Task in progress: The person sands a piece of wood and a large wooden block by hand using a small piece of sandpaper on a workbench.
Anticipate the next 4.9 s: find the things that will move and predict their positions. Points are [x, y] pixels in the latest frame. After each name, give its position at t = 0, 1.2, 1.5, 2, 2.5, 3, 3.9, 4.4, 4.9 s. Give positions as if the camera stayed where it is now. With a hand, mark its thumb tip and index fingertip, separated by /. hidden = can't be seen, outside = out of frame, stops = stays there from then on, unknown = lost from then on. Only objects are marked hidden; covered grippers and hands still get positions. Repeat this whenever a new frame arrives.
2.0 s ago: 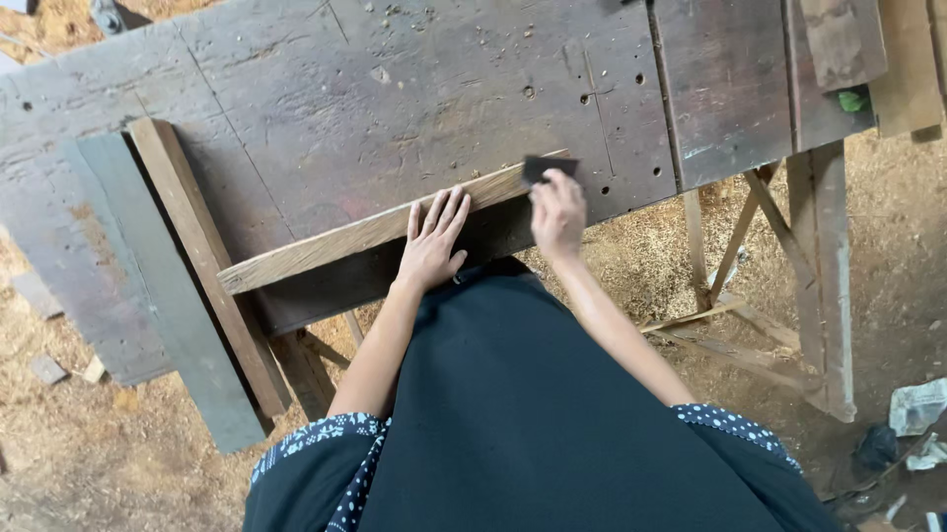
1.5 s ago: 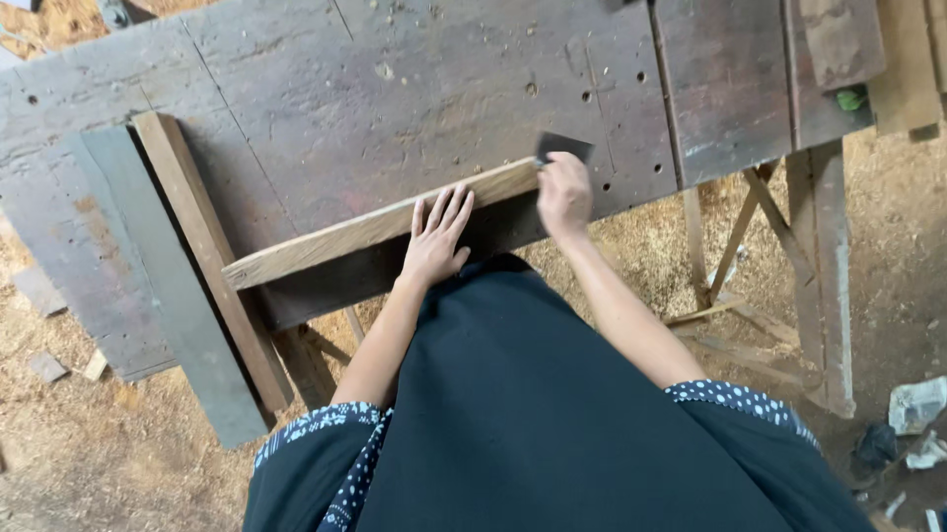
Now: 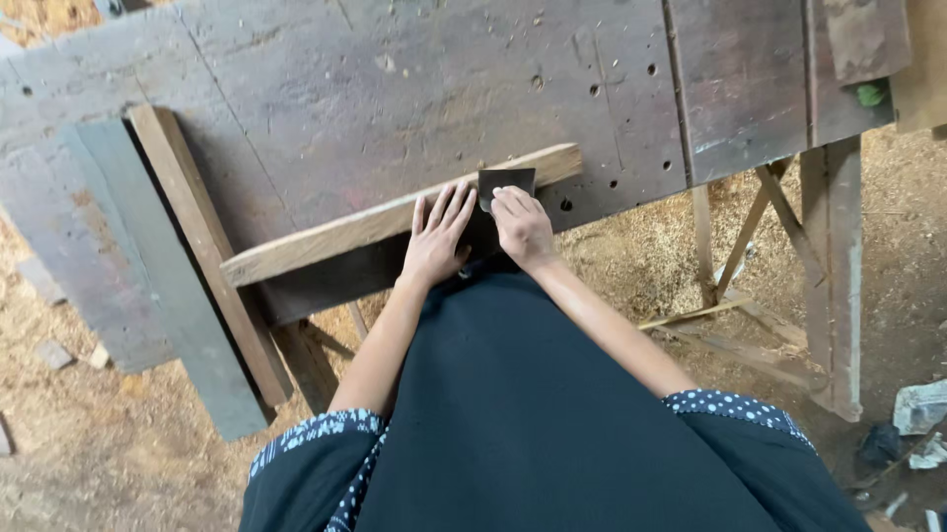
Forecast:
wooden plank with a slot: [402, 216] [401, 216] [401, 214] [400, 215] [399, 214] [395, 216] [403, 184] [413, 201] [428, 222]
small dark sandpaper square: [506, 188] [519, 176] [502, 184] [592, 151] [536, 159] [570, 140] [560, 143] [543, 160] [504, 168]
left hand: [468, 248]/[472, 191] [466, 251]/[473, 193] [466, 249]/[472, 191] [467, 250]/[471, 190] [459, 236]/[473, 185] [466, 233]/[470, 182] [465, 201]/[446, 132] [456, 217]/[461, 152] [469, 236]/[469, 173]
right hand: [508, 200]/[506, 197] [528, 188]/[525, 195] [507, 210]/[502, 207] [569, 164]/[570, 166] [519, 185]/[524, 183] [556, 158]/[557, 162] [551, 165]/[552, 160] [523, 181]/[527, 173] [498, 184]/[496, 170]

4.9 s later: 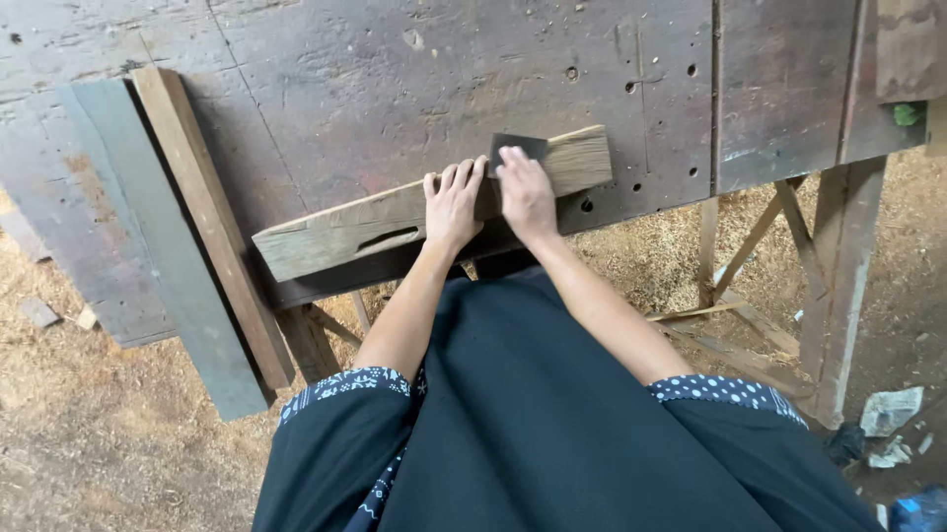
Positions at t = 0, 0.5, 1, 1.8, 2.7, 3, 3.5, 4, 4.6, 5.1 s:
wooden plank with a slot: [434, 204] [432, 204] [414, 209] [438, 210] [440, 213] [437, 212] [425, 213] stops
small dark sandpaper square: [518, 155] [522, 169] [563, 169] [567, 170] [524, 183] [529, 176] [535, 168] [569, 174] [490, 199] [516, 183]
left hand: [474, 222]/[481, 157] [463, 235]/[446, 165] [431, 237]/[431, 198] [434, 245]/[439, 206] [430, 247]/[445, 207] [430, 247]/[444, 207] [420, 245]/[443, 208] [432, 246]/[453, 209] [419, 240]/[455, 205] [418, 250]/[450, 208]
right hand: [510, 170]/[510, 156] [523, 187]/[515, 178] [537, 186]/[536, 184] [541, 190]/[540, 187] [517, 191]/[513, 194] [510, 185]/[510, 194] [519, 187]/[517, 185] [547, 180]/[547, 173] [488, 216]/[485, 212] [519, 194]/[513, 180]

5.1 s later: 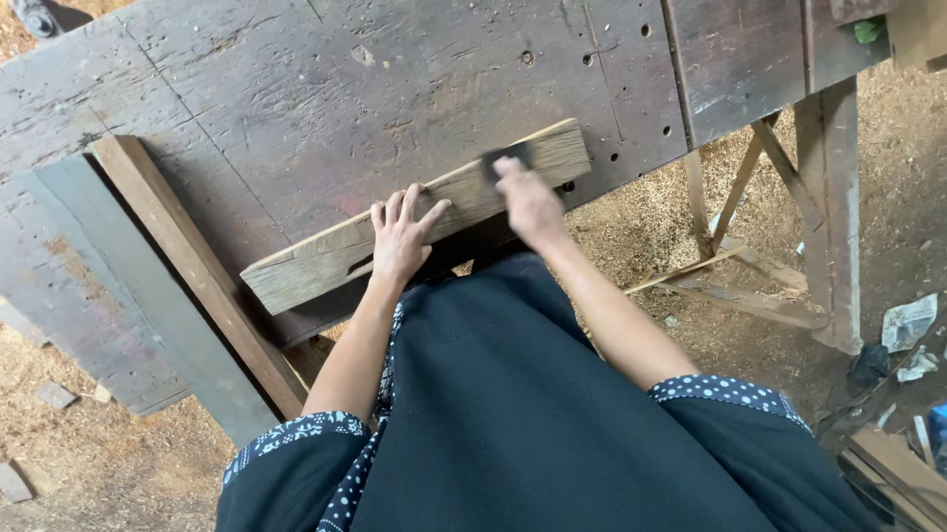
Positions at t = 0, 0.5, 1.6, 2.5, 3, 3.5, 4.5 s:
wooden plank with a slot: [417, 216] [419, 212] [416, 212] [426, 193] [429, 185] [440, 182] [433, 193]
small dark sandpaper square: [507, 164] [499, 150] [527, 147] [494, 148] [476, 155] [496, 141] [580, 125]
left hand: [423, 249]/[446, 201] [421, 244]/[448, 199] [425, 245]/[445, 195] [426, 230]/[438, 182] [419, 224]/[426, 183] [422, 226]/[409, 186] [401, 248]/[383, 204]
right hand: [512, 175]/[504, 162] [501, 173]/[494, 163] [524, 166]/[517, 151] [486, 182]/[484, 176] [490, 176]/[486, 175] [489, 171]/[492, 167] [565, 152]/[570, 151]

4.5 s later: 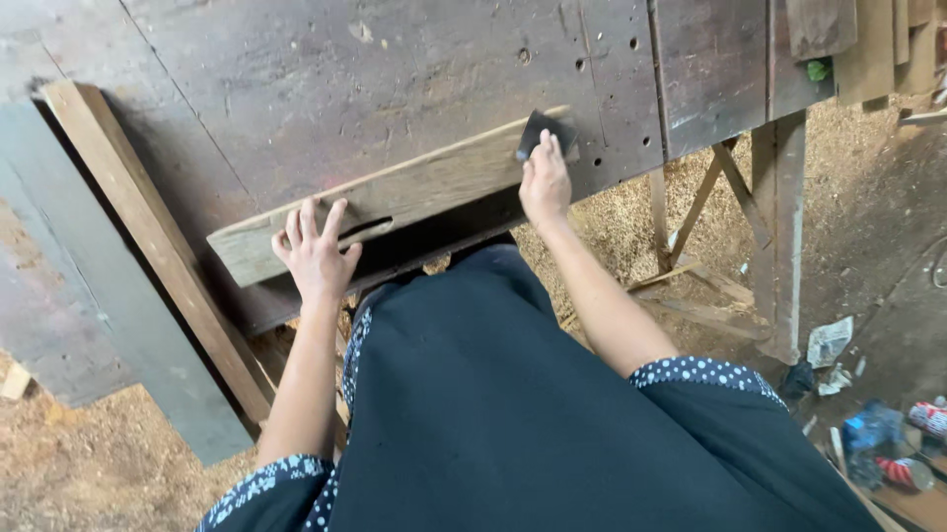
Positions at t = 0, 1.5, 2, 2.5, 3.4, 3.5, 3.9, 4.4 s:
wooden plank with a slot: [395, 195] [376, 202] [371, 203] [367, 209] stops
small dark sandpaper square: [543, 137] [441, 166] [415, 192] [446, 166] [432, 171] [466, 148] [447, 156] [445, 193]
left hand: [359, 250]/[341, 203] [362, 250]/[365, 207] [354, 244]/[368, 199] [379, 250]/[370, 192] [384, 254]/[371, 191] stops
right hand: [528, 163]/[532, 162] [421, 197]/[421, 177] [429, 206]/[410, 183] [431, 192]/[425, 171] [441, 188]/[434, 164] [450, 172]/[449, 149] [437, 187]/[431, 163] [455, 207]/[443, 187]

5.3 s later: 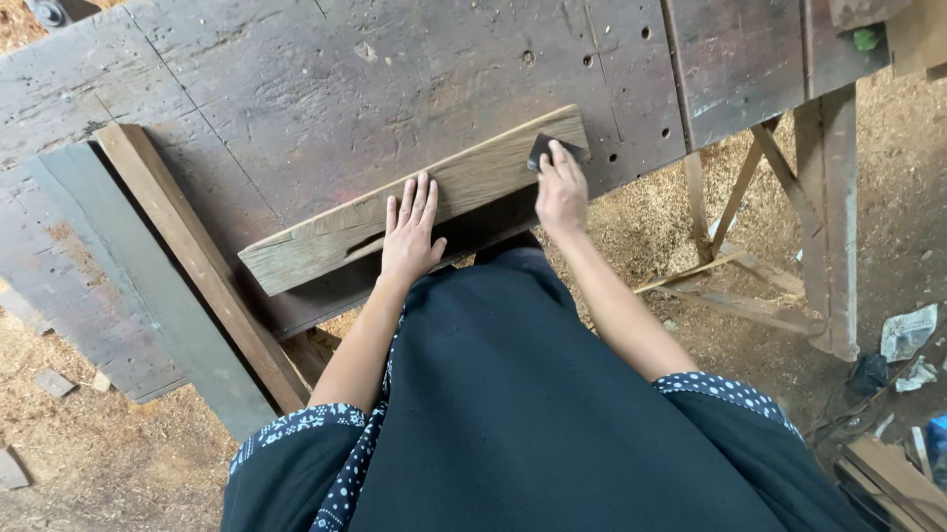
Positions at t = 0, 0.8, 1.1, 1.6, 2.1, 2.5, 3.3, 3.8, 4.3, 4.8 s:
wooden plank with a slot: [416, 199] [424, 197] [421, 207] [426, 199] [427, 197] [424, 199] [456, 183] [466, 177] [467, 164] [484, 163]
small dark sandpaper square: [555, 155] [542, 153] [586, 157] [548, 130] [579, 158] [549, 174] [494, 171] [509, 128] [437, 163] [444, 153]
left hand: [442, 244]/[431, 185] [456, 254]/[440, 184] [456, 256]/[436, 189] [465, 246]/[437, 180] [471, 248]/[439, 178] [468, 244]/[439, 176] [431, 231]/[426, 184] [410, 235]/[388, 180] [402, 233]/[378, 182] [393, 235]/[367, 189]
right hand: [538, 172]/[539, 157] [522, 176]/[516, 162] [567, 162]/[561, 149] [552, 141]/[545, 128] [571, 176]/[562, 155] [546, 188]/[534, 170] [501, 184]/[488, 168] [501, 159]/[494, 137] [450, 189]/[432, 171] [447, 178]/[428, 159]

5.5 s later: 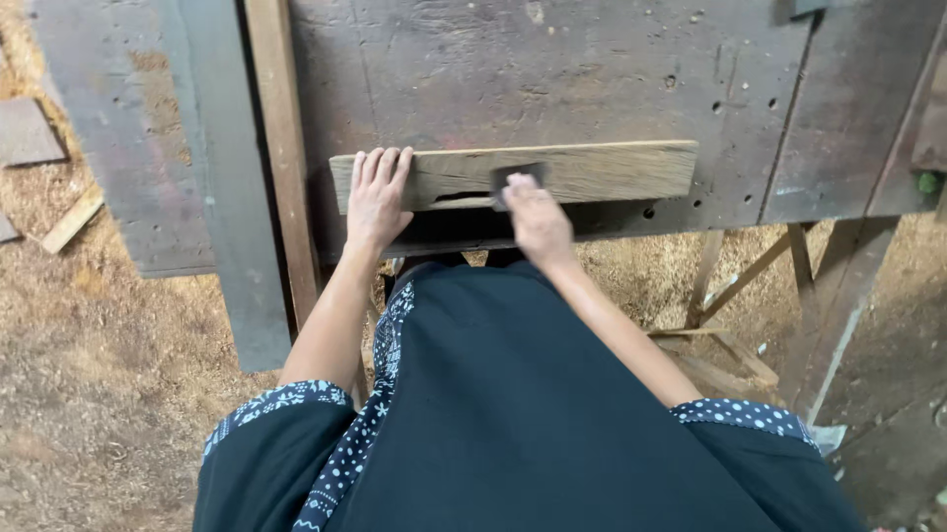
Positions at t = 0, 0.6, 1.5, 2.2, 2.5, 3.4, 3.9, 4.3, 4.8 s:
wooden plank with a slot: [513, 176] [518, 172] [493, 179] [494, 182] [490, 175] [493, 171] [469, 168] [385, 196] [287, 237]
small dark sandpaper square: [518, 185] [604, 190] [625, 186] [549, 182] [544, 122] [531, 104] stops
left hand: [404, 210]/[405, 144] [406, 207]/[411, 140] [428, 213]/[440, 146] [433, 215]/[440, 147] [468, 207]/[455, 136] [436, 200]/[445, 134] [418, 221]/[398, 156] [381, 256]/[321, 225] [327, 301]/[251, 298]
right hand: [521, 201]/[515, 183] [580, 199]/[581, 184] [602, 195]/[605, 182] [546, 203]/[538, 202] [535, 150]/[530, 127] [552, 203]/[546, 134] [533, 183]/[503, 116] [454, 173]/[385, 136] [310, 182]/[240, 198]

